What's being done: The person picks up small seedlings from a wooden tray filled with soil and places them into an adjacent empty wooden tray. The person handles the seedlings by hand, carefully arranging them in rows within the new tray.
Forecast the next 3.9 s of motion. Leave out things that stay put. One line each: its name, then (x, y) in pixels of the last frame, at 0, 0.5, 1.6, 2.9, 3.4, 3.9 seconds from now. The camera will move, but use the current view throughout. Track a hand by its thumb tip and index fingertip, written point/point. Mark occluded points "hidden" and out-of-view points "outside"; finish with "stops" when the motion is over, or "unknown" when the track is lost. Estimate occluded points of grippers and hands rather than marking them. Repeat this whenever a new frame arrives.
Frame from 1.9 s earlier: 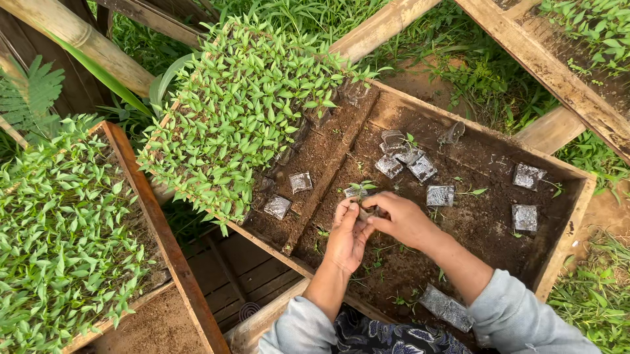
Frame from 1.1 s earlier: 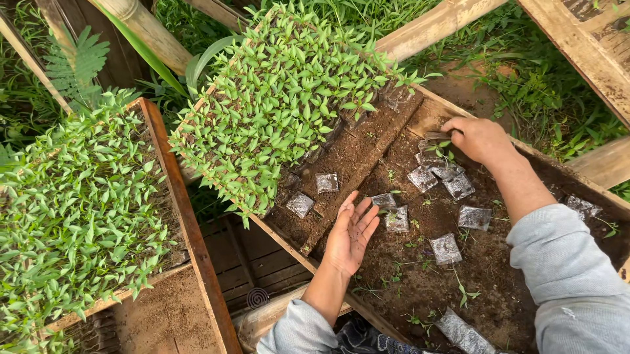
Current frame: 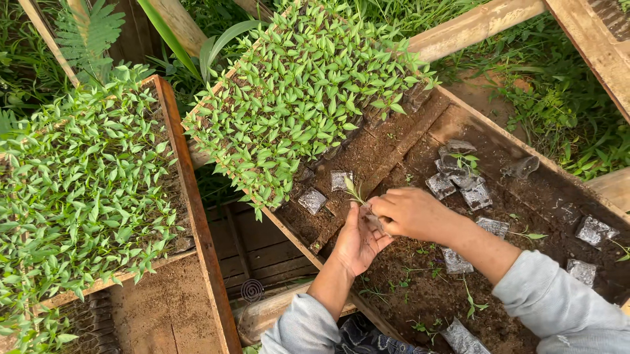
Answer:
bunch of short sleeved seedlings: (366, 208) (346, 228) (356, 239) (268, 297) (275, 274) (277, 289)
left hand: (355, 205)/(379, 202) (332, 212)/(353, 220) (332, 226)/(362, 224) (253, 290)/(269, 278) (255, 262)/(275, 250) (268, 270)/(290, 266)
right hand: (381, 216)/(378, 216) (405, 116)/(403, 110) (375, 244)/(375, 225) (291, 197)/(290, 188) (291, 267)/(286, 260) (278, 278)/(271, 274)

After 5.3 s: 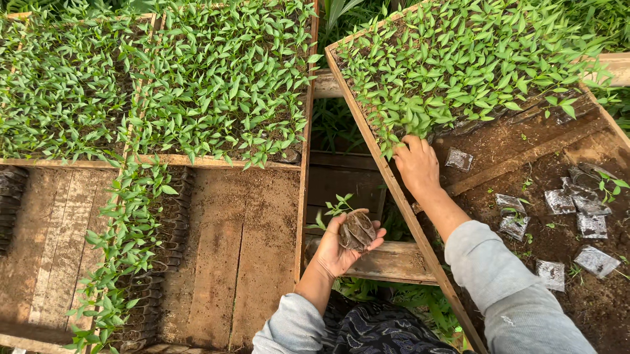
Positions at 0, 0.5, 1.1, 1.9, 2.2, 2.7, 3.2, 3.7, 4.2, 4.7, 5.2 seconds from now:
bunch of short sleeved seedlings: (355, 228) (370, 222) (377, 218) (362, 222) (360, 222) (354, 222) (358, 220) (343, 223) (360, 217) (357, 222) (355, 224)
left hand: (346, 215)/(367, 211) (360, 210)/(380, 204) (366, 204)/(383, 199) (352, 207)/(370, 203) (350, 206)/(368, 202) (342, 207)/(359, 205) (347, 204)/(359, 203) (335, 207)/(344, 203) (354, 201)/(363, 188) (355, 209)/(365, 198) (349, 211)/(361, 199)
right hand: (396, 157)/(399, 152) (426, 187)/(429, 178) (398, 212)/(397, 202) (438, 151)/(436, 144) (425, 165)/(422, 161) (401, 155)/(404, 148) (452, 162)/(457, 156) (390, 141)/(394, 134) (382, 204)/(382, 195) (369, 205)/(370, 198) (371, 211)/(366, 203)

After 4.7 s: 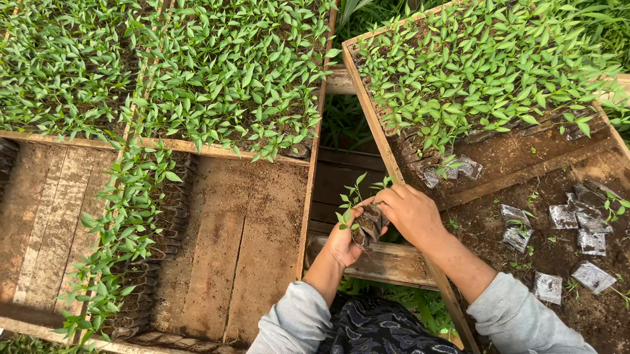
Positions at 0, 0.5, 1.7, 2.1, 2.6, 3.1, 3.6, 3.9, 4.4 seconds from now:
bunch of short sleeved seedlings: (366, 222) (364, 224) (352, 226) (295, 259) outside outside outside outside outside
left hand: (364, 208)/(374, 198) (358, 210)/(371, 199) (337, 211)/(354, 200) (277, 244)/(295, 226) outside/(56, 348) outside outside outside outside
right hand: (380, 206)/(382, 199) (382, 212)/(378, 204) (370, 213)/(366, 210) (297, 299)/(300, 236) outside/(58, 330) outside outside outside outside

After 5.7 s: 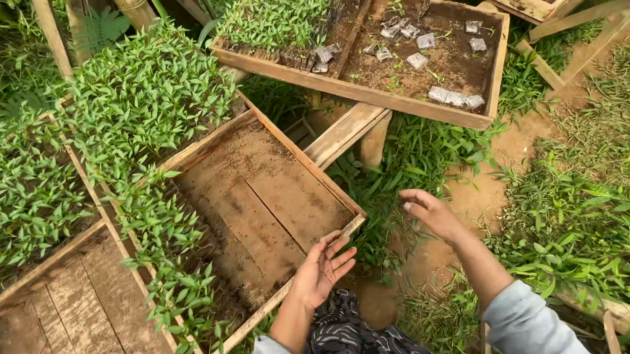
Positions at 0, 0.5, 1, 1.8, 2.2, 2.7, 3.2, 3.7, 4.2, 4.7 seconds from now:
bunch of leafy sleeved seedlings: hidden hidden (323, 62) (317, 113) (311, 108) (314, 83) (320, 96) (318, 114) (317, 111) (287, 176)
left hand: (323, 239)/(339, 232) (308, 138)/(319, 136) (303, 100)/(308, 97) (303, 100)/(317, 99) (297, 92)/(311, 92) (299, 72)/(307, 72) (309, 83)/(316, 82) (305, 97)/(313, 93) (304, 104)/(308, 98) (268, 187)/(267, 175)
right hand: (407, 206)/(400, 195) (382, 65)/(376, 59) (325, 57)/(322, 55) (315, 73)/(305, 61) (313, 72)/(303, 59) (320, 63)/(309, 54) (324, 65)/(320, 65) (318, 63)/(311, 56) (323, 79)/(315, 77) (296, 185)/(273, 159)

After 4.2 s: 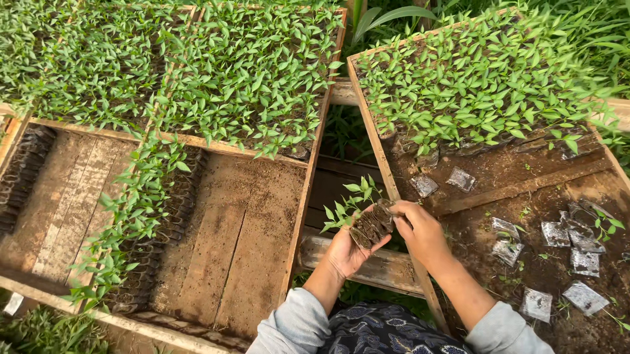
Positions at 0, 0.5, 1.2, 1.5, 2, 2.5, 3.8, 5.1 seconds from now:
bunch of leafy sleeved seedlings: (370, 224) (263, 258) (158, 272) (157, 266) (150, 268) stops
bunch of leafy sleeved seedlings: hidden hidden hidden hidden hidden (432, 152) (370, 208) (363, 200)
left hand: (358, 212)/(374, 206) (231, 260)/(251, 242) (131, 297)/(159, 287) (131, 292)/(151, 283) (157, 278)/(168, 276) (227, 249)/(224, 241) (366, 193)/(380, 202) (352, 179)/(376, 188)
right hand: (396, 217)/(392, 206) (251, 283)/(267, 236) (167, 284)/(172, 251) (168, 276)/(176, 247) (327, 216)/(325, 201) (431, 166)/(434, 161) (384, 210)/(383, 195) (402, 150)/(403, 141)

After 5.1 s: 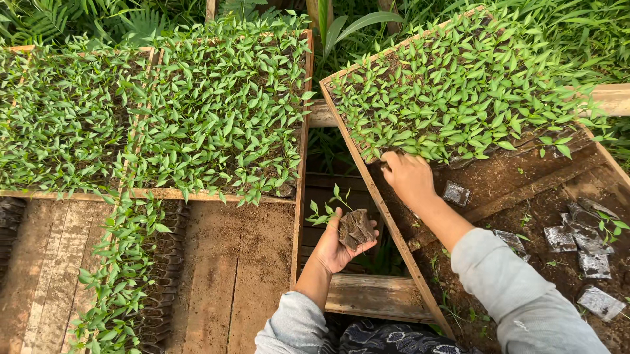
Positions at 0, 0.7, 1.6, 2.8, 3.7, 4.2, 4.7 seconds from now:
bunch of leafy sleeved seedlings: (354, 227) (361, 234) (301, 268) outside outside outside outside
left hand: (340, 208)/(366, 212) (348, 221)/(367, 215) (302, 247)/(316, 237) outside outside outside outside
right hand: (386, 169)/(386, 160) (383, 231)/(380, 224) (332, 245)/(329, 238) outside/(150, 350) outside/(186, 344) (160, 317)/(181, 290) (164, 263)/(182, 239)

